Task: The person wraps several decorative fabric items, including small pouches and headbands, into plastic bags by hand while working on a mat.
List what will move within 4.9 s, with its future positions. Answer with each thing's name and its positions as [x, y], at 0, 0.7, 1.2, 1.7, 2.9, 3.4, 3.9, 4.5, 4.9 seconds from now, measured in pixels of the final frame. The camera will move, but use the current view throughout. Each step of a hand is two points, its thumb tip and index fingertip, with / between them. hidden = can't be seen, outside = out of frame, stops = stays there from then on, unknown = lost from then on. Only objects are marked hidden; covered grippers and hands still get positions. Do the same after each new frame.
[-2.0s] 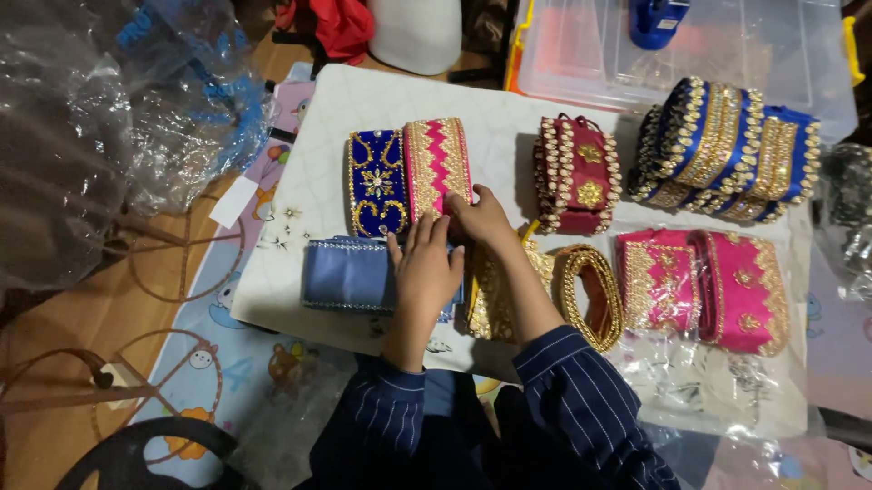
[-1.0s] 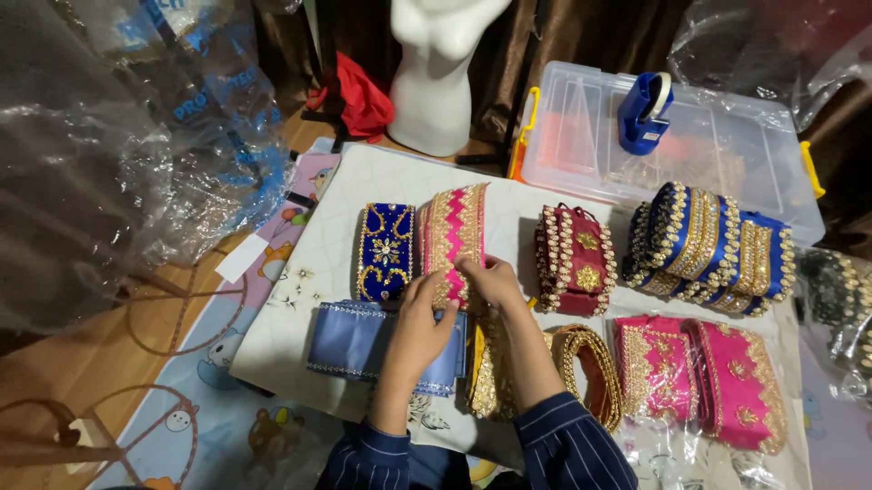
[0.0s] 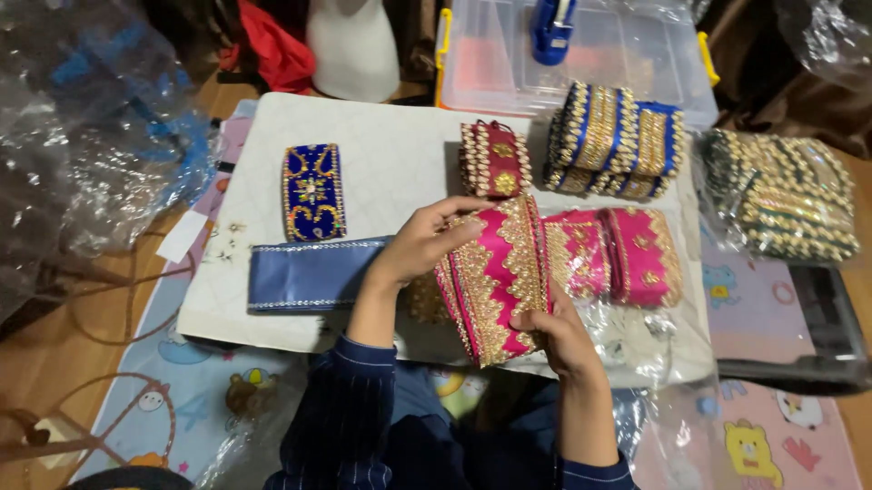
rolled pink belt with gold zigzag trim: [496, 279] [526, 298] [571, 299] [609, 331] [633, 361] [643, 362] [716, 384] [756, 438] outside
clear plastic bag: [640, 343] [640, 343] [640, 343] [640, 343] [640, 343] [640, 343] [640, 343] [586, 336] [634, 339]
left hand: [481, 232]/[493, 206] [479, 205]/[510, 224] [583, 316]/[550, 215] [605, 339]/[600, 275] [656, 329]/[639, 280] [657, 323]/[631, 268] [633, 356]/[642, 327] [642, 410]/[651, 385] [690, 339]/[667, 334]
right hand: [515, 324]/[517, 285] [550, 317]/[548, 289] [582, 315]/[580, 290] [632, 325]/[637, 299] [662, 343]/[686, 318] [695, 346]/[701, 313] [797, 399]/[793, 368] [780, 403]/[735, 365] [727, 417]/[675, 377]

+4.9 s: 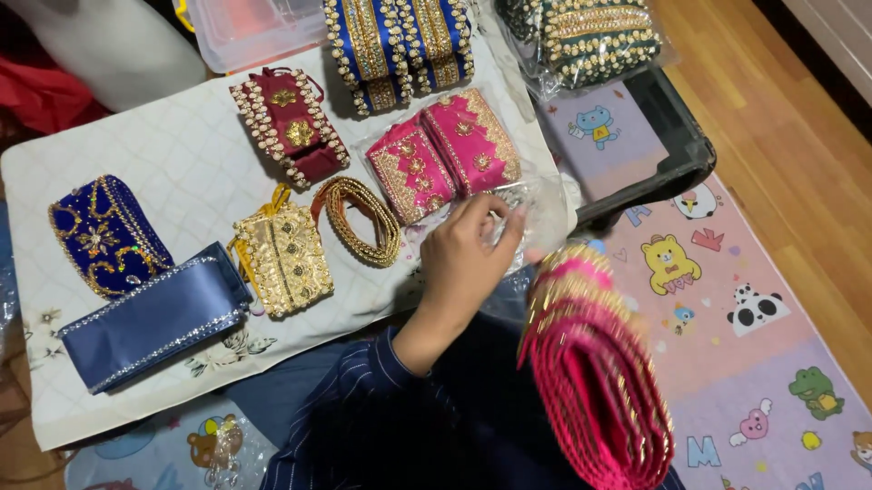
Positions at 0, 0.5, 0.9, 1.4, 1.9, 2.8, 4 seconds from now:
rolled pink belt with gold zigzag trim: [597, 370] [546, 387] [554, 323] [519, 269] [476, 239] [485, 223] [459, 195]
clear plastic bag: [525, 225] [524, 223] [509, 214] [496, 236] [481, 230] [496, 244] [499, 255]
left hand: [524, 217]/[505, 221] [518, 226]/[516, 223] [527, 245]/[532, 235] [573, 320]/[572, 315] [575, 337]/[569, 323] [529, 341]/[583, 327] [516, 224]/[519, 197]
right hand: [584, 270]/[537, 254] [565, 307]/[514, 293] [569, 304]/[539, 289] [555, 243]/[537, 249] [503, 220]/[499, 215] [521, 222]/[536, 225] [504, 229]/[525, 210]

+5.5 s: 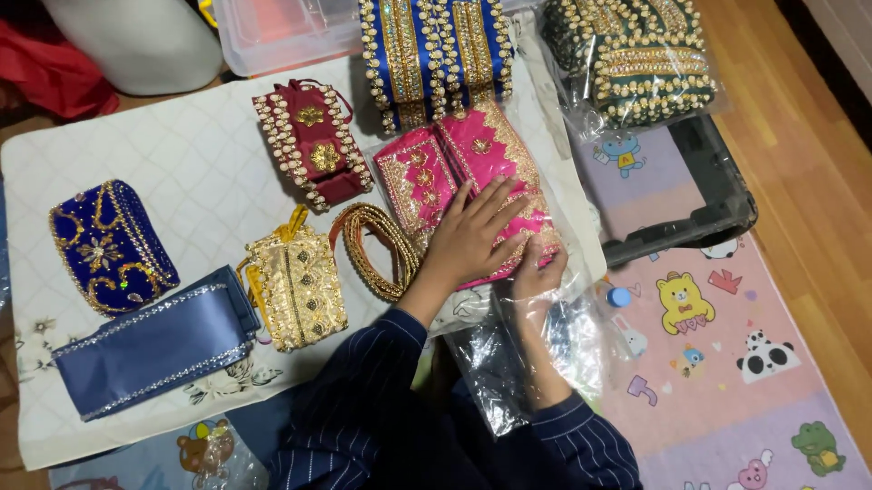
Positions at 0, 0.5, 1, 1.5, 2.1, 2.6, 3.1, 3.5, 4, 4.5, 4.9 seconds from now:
rolled pink belt with gold zigzag trim: [507, 245] [503, 252] [494, 262] [489, 262] [501, 260] [487, 251] [479, 254] [479, 264] [479, 263] [471, 274] [471, 274]
clear plastic bag: [518, 286] [511, 284] [507, 287] [501, 290] [504, 293] [501, 287] [502, 290] [502, 291] [498, 283] [483, 246] [477, 239]
left hand: [523, 238]/[528, 198] [517, 245]/[528, 213] [513, 244]/[526, 215] [513, 248]/[526, 215] [513, 254]/[528, 218] [511, 258]/[531, 233] [522, 269]/[541, 241] [521, 267]/[543, 248] [508, 260]/[541, 252] [493, 266]/[508, 255] [473, 326]/[452, 263]
right hand: [534, 231]/[556, 231] [545, 231]/[539, 238] [529, 219]/[532, 185] [526, 231]/[535, 200] [534, 269]/[551, 221] [531, 258]/[558, 214] [522, 361]/[527, 312] [607, 295]/[604, 292] [546, 277]/[558, 301] [566, 242]/[549, 242] [561, 237]/[550, 234]

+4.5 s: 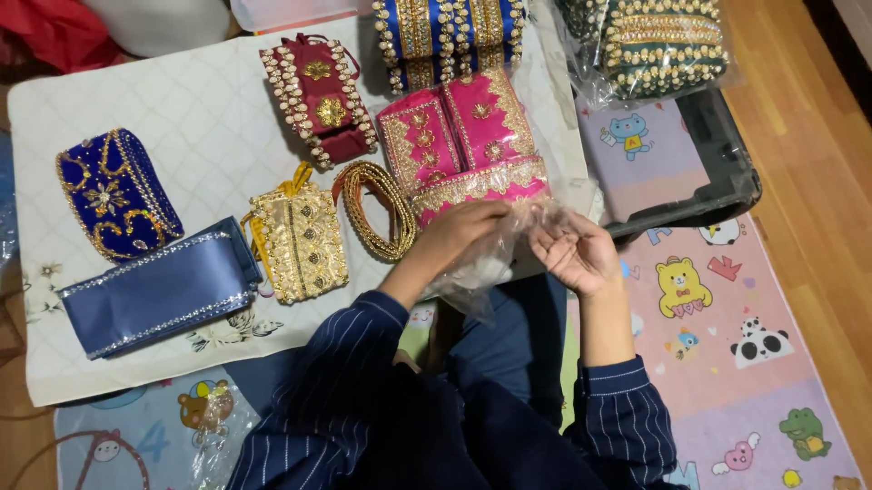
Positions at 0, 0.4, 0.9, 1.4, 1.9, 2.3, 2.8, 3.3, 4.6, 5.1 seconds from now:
clear plastic bag: [488, 211] [483, 201] [488, 199] [479, 195] [475, 191] [491, 179] [477, 165] stops
left hand: [497, 230]/[512, 220] [475, 283]/[457, 221] [449, 226]/[463, 231] [425, 216]/[456, 225] [422, 210]/[433, 210] [517, 168]/[520, 130] [518, 174]/[523, 163] [524, 171]/[526, 165] [516, 176]/[521, 171] [511, 181]/[517, 176]
right hand: [571, 211]/[554, 210] [566, 203]/[556, 199] [596, 204]/[634, 184] [541, 187]/[535, 181] [547, 167]/[539, 173] [541, 165]/[532, 172] [537, 162]/[529, 193] [537, 165]/[527, 192] [540, 166]/[528, 183] [528, 175]/[527, 173]

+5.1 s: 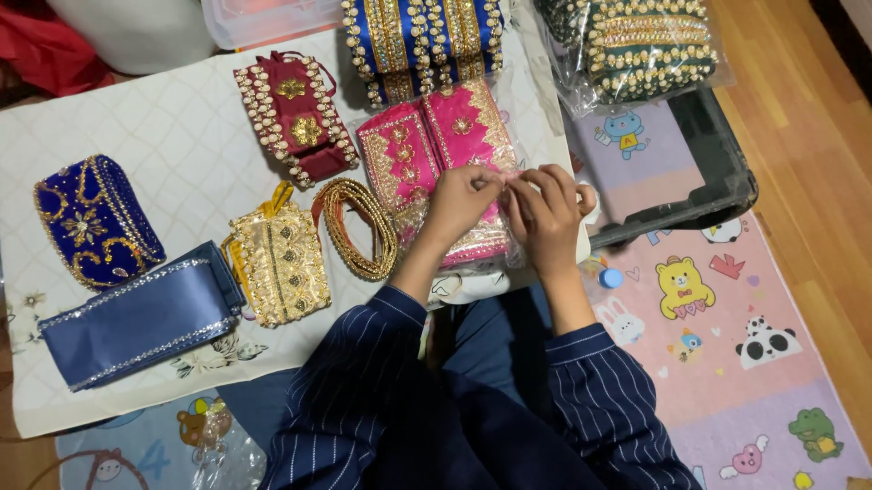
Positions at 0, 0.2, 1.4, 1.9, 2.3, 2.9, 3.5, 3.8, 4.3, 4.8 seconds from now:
clear plastic bag: [458, 177] [458, 177] [458, 180] [459, 179] [460, 180] [456, 179] [458, 181] [459, 181] [464, 206] [464, 219]
left hand: [496, 187]/[502, 182] [496, 193]/[502, 183] [500, 195]/[505, 188] [500, 198]/[502, 191] [499, 194]/[500, 190] [503, 193]/[506, 188] [502, 194]/[504, 190] [504, 199]/[501, 177] [438, 200]/[439, 197] [424, 229]/[434, 216]
right hand: [510, 183]/[509, 181] [508, 181]/[506, 178] [514, 173]/[514, 177] [529, 171]/[532, 175] [538, 167]/[543, 160] [520, 180]/[523, 169] [519, 161]/[521, 164] [536, 170]/[539, 170] [558, 166]/[557, 162] [610, 196]/[587, 177]

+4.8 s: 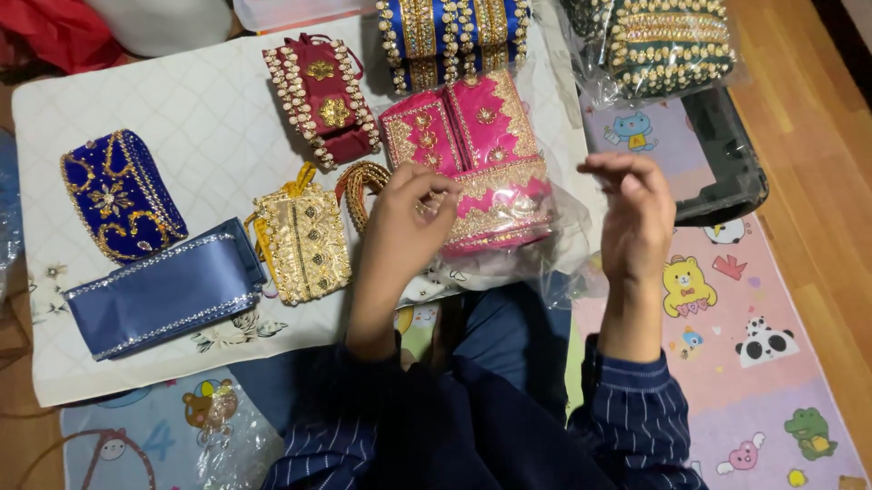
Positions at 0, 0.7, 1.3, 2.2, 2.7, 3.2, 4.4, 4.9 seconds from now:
clear plastic bag: [490, 197] [501, 217] [491, 203] [482, 199] [480, 196] [479, 191] [482, 194] [483, 198]
left hand: [450, 205]/[461, 193] [444, 277]/[484, 254] [456, 221]/[444, 185] [472, 253]/[473, 244] [475, 255]/[476, 248] [474, 258]/[475, 251] [479, 261]/[482, 254] [484, 274]/[488, 265]
right hand: [634, 178]/[611, 161] [533, 343]/[547, 334] [540, 265]/[538, 265] [537, 256]/[530, 256] [493, 265]/[490, 257] [496, 244]/[492, 243] [494, 259]/[505, 250] [502, 265]/[505, 267]

